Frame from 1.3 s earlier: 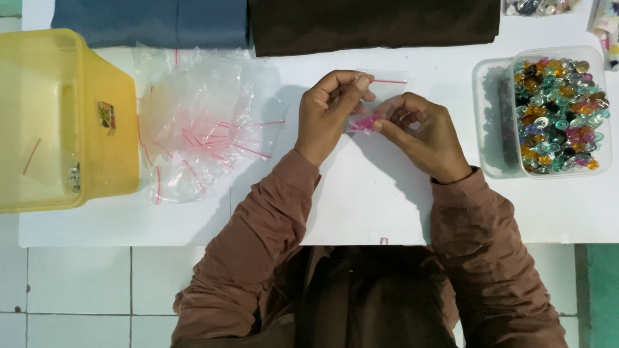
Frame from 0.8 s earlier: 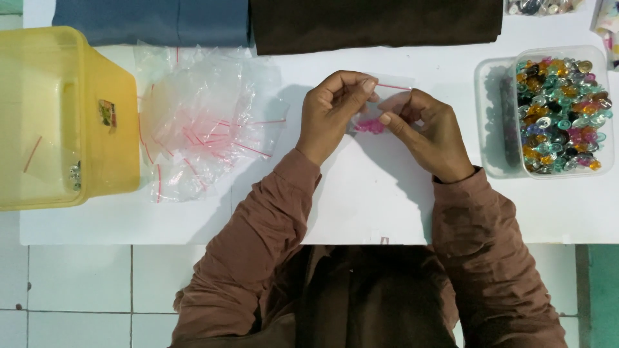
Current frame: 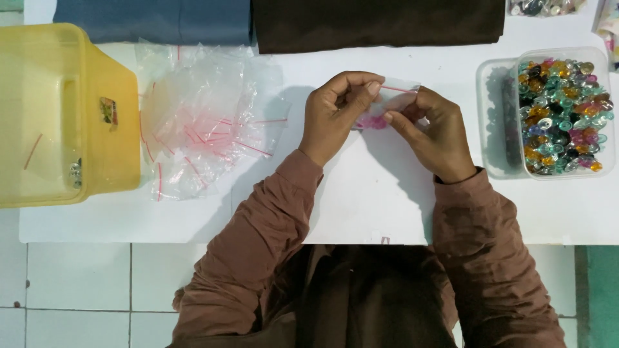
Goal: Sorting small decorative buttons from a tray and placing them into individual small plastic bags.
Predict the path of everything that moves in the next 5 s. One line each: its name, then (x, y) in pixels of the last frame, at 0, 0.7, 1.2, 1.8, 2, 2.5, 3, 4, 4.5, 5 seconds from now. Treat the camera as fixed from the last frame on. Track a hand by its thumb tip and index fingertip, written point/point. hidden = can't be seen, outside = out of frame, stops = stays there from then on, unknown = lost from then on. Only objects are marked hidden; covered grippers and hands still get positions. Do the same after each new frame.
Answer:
small zip bag with pink buttons: (384, 109) (178, 153) (17, 171) hidden hidden hidden hidden hidden hidden hidden
left hand: (376, 86)/(382, 80) (153, 175)/(144, 170) (52, 184)/(68, 186) (199, 172)/(176, 134) (397, 176)/(408, 135) (523, 119)/(543, 113) (529, 116)/(555, 109) (531, 97)/(561, 84) (489, 82)/(501, 96) (526, 104)/(519, 107)
right hand: (377, 114)/(386, 109) (189, 148)/(179, 140) (84, 136)/(72, 144) (297, 144)/(284, 121) (450, 133)/(461, 105) (551, 146)/(555, 126) (557, 137)/(562, 120) (568, 129)/(558, 117) (546, 149)/(541, 133) (548, 141)/(542, 130)

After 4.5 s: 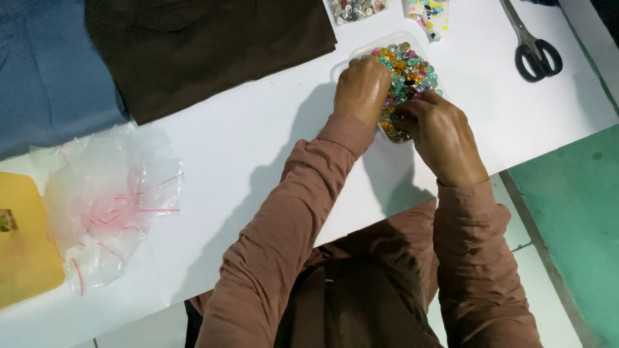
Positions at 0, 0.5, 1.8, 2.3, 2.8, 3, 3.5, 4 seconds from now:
left hand: (357, 80)/(371, 87) (384, 88)/(380, 92) (276, 137)/(270, 108) (268, 127)/(269, 123) (262, 134)/(266, 127) (263, 140)/(271, 129) (274, 142)/(271, 136) (264, 129)/(263, 133)
right hand: (406, 119)/(399, 108) (405, 112)/(397, 105) (279, 128)/(271, 117) (282, 120)/(275, 116) (276, 126)/(269, 122) (277, 123)/(272, 121) (281, 126)/(274, 122) (282, 128)/(272, 122)

